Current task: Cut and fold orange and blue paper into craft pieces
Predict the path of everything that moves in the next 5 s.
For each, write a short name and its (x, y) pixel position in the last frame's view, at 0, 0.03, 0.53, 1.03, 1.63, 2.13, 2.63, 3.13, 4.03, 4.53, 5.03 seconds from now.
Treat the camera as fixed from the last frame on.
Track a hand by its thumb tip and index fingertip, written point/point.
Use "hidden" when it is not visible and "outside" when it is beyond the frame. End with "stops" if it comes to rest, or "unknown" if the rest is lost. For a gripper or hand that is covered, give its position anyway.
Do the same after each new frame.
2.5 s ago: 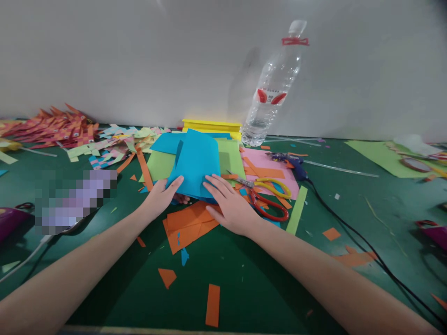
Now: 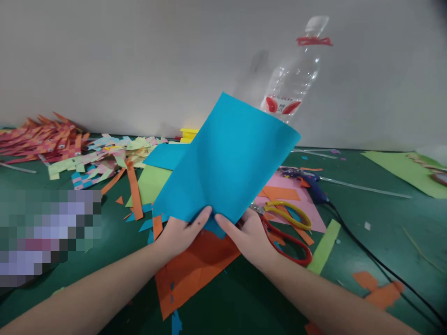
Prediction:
large blue paper sheet: (222, 167) (222, 167) (217, 174) (225, 167) (227, 154) (225, 160) (226, 166) (225, 165) (225, 165) (224, 165) (223, 169)
left hand: (211, 210)/(210, 214) (211, 210)/(210, 212) (212, 209)/(216, 212) (215, 209)/(207, 217) (213, 204)/(208, 211) (211, 202)/(209, 204) (212, 203)/(211, 204) (211, 202)/(211, 200) (211, 203)/(212, 197) (211, 203)/(211, 209) (211, 204)/(212, 218)

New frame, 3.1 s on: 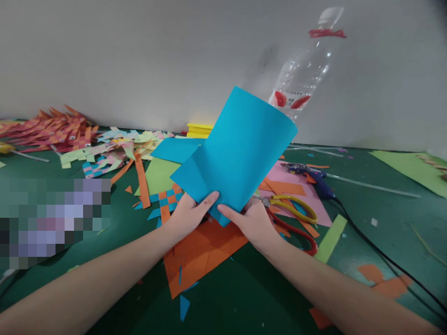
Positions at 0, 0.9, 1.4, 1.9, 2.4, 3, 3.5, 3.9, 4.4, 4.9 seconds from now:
large blue paper sheet: (233, 156) (233, 155) (232, 156) (231, 159) (215, 157) (212, 151) (216, 142) (209, 144) (210, 149) (213, 154)
left hand: (219, 191)/(217, 190) (218, 192)/(218, 188) (219, 192)/(218, 199) (219, 193)/(219, 207) (212, 189)/(211, 207) (217, 194)/(203, 214) (218, 193)/(205, 214) (218, 193)/(207, 220) (219, 193)/(207, 217) (219, 198)/(209, 215)

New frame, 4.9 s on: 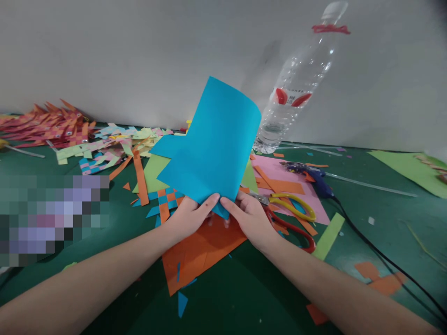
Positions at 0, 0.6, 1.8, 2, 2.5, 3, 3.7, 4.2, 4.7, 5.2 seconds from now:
large blue paper sheet: (212, 151) (209, 160) (211, 159) (209, 165) (206, 169) (202, 176) (202, 178) (201, 177) (202, 178) (202, 181)
left hand: (218, 195)/(208, 212) (214, 199)/(212, 214) (226, 215)/(218, 233) (226, 217)/(216, 236) (228, 221)/(217, 239) (231, 222)/(234, 229) (221, 209)/(240, 214) (217, 218)/(231, 224) (217, 226)/(229, 226) (210, 212)/(232, 212)
right hand: (219, 197)/(220, 204) (224, 192)/(224, 208) (226, 192)/(224, 200) (226, 193)/(223, 199) (228, 191)/(218, 190) (230, 190)/(219, 188) (229, 190)/(220, 189) (232, 188)/(221, 190) stops

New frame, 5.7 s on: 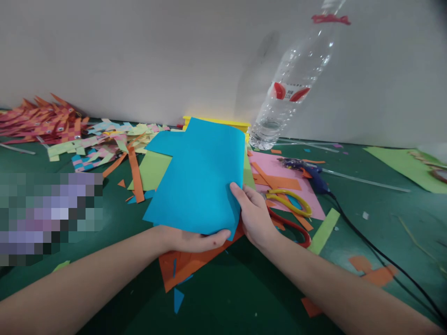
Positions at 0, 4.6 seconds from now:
large blue paper sheet: (200, 177) (194, 209)
left hand: (205, 207)/(229, 206) (189, 210)/(227, 217)
right hand: (231, 183)/(223, 187) (224, 187)/(221, 199)

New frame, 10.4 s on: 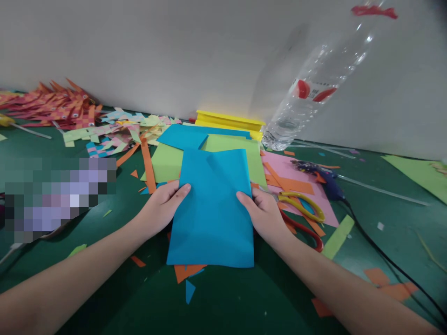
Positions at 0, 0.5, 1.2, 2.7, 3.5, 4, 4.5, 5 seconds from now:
large blue paper sheet: (212, 206) (209, 203) (212, 211) (212, 218) stops
left hand: (192, 186)/(176, 201) (188, 182)/(171, 201) (193, 188)/(177, 204) (196, 192)/(177, 207) (194, 189)/(187, 201) (194, 190)/(186, 203) (194, 191)/(179, 205) (195, 193)/(179, 206)
right hand: (236, 191)/(242, 206) (234, 190)/(237, 203) (242, 184)/(233, 180) (252, 180)/(241, 182) (249, 181)/(241, 188) (249, 180)/(244, 192) (251, 181)/(241, 189) unknown

